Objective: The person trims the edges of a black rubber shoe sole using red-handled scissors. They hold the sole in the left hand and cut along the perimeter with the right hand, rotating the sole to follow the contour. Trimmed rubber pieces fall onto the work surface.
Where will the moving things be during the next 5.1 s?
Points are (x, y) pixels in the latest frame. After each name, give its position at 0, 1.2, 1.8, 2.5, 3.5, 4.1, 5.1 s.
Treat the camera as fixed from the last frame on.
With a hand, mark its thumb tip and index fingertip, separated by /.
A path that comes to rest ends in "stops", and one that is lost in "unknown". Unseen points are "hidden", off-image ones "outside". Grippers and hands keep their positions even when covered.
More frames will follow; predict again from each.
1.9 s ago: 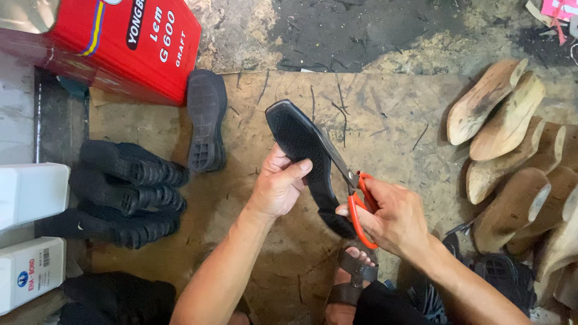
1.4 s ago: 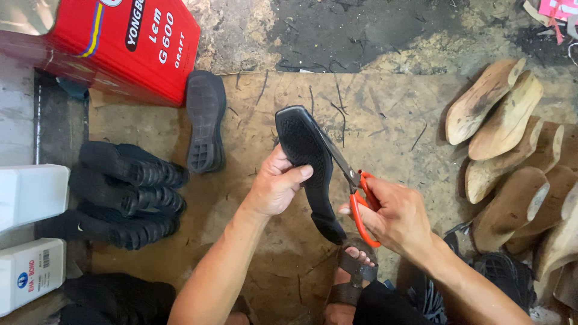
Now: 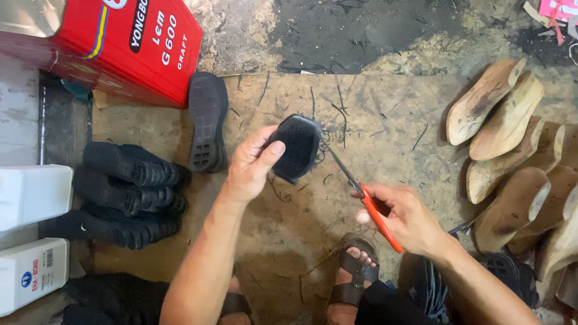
black rubber shoe sole: (294, 150) (291, 169) (355, 150) (267, 128) (258, 125) (274, 132) (280, 140)
red-handled scissors: (359, 190) (359, 188) (395, 131) (351, 174) (354, 187) (355, 187) (350, 189)
left hand: (280, 147)/(287, 131) (282, 164)/(293, 148) (337, 195)/(352, 192) (273, 140)/(272, 122) (273, 146)/(268, 123) (277, 150)/(280, 132) (293, 162)/(290, 133)
right hand: (357, 217)/(355, 193) (355, 214)/(373, 207) (362, 165)/(367, 161) (339, 201)/(363, 184) (347, 217)/(362, 195) (349, 214)/(368, 203) (344, 216)/(365, 203)

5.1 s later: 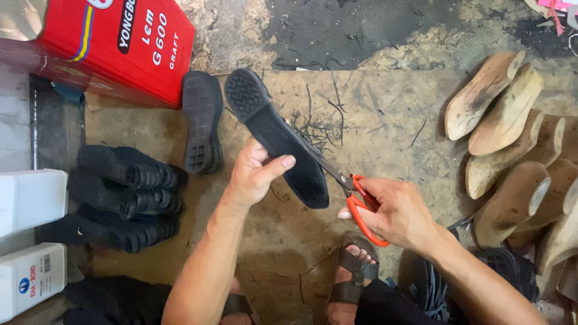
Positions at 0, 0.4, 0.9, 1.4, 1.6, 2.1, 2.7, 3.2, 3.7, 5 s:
black rubber shoe sole: (276, 138) (277, 133) (293, 150) (300, 151) (290, 149) (298, 147) (308, 168) (307, 164) (314, 175) (289, 169)
red-handled scissors: (349, 187) (350, 189) (342, 188) (348, 194) (347, 191) (339, 174) (337, 182) (337, 180) (344, 175) (359, 190)
left hand: (290, 160)/(287, 131) (274, 148)/(284, 133) (295, 154)/(296, 142) (296, 155)/(299, 140) (269, 138)/(269, 118) (284, 145)/(287, 123) (294, 154)/(295, 133) (294, 155)/(296, 135) (302, 164)/(307, 143) (279, 174)/(293, 150)
right hand: (343, 214)/(364, 200) (344, 214)/(361, 203) (335, 214)/(354, 198) (338, 216)/(347, 212) (338, 214)/(349, 204) (333, 202)/(356, 181) (326, 208)/(346, 187) (325, 210)/(346, 187) (332, 205)/(362, 192) (359, 218)/(389, 202)

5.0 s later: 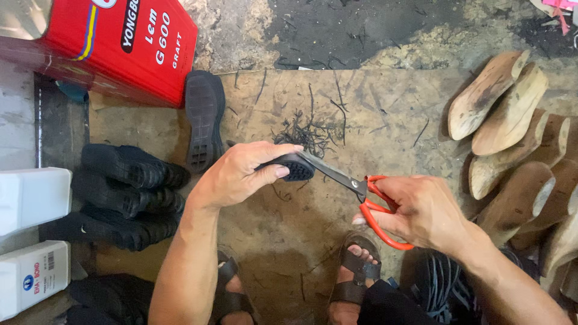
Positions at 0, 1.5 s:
black rubber shoe sole: (291, 169) (285, 196)
red-handled scissors: (361, 190) (369, 169)
left hand: (281, 174)/(295, 149) (288, 145)/(315, 174)
right hand: (361, 218)/(392, 202) (368, 195)/(390, 171)

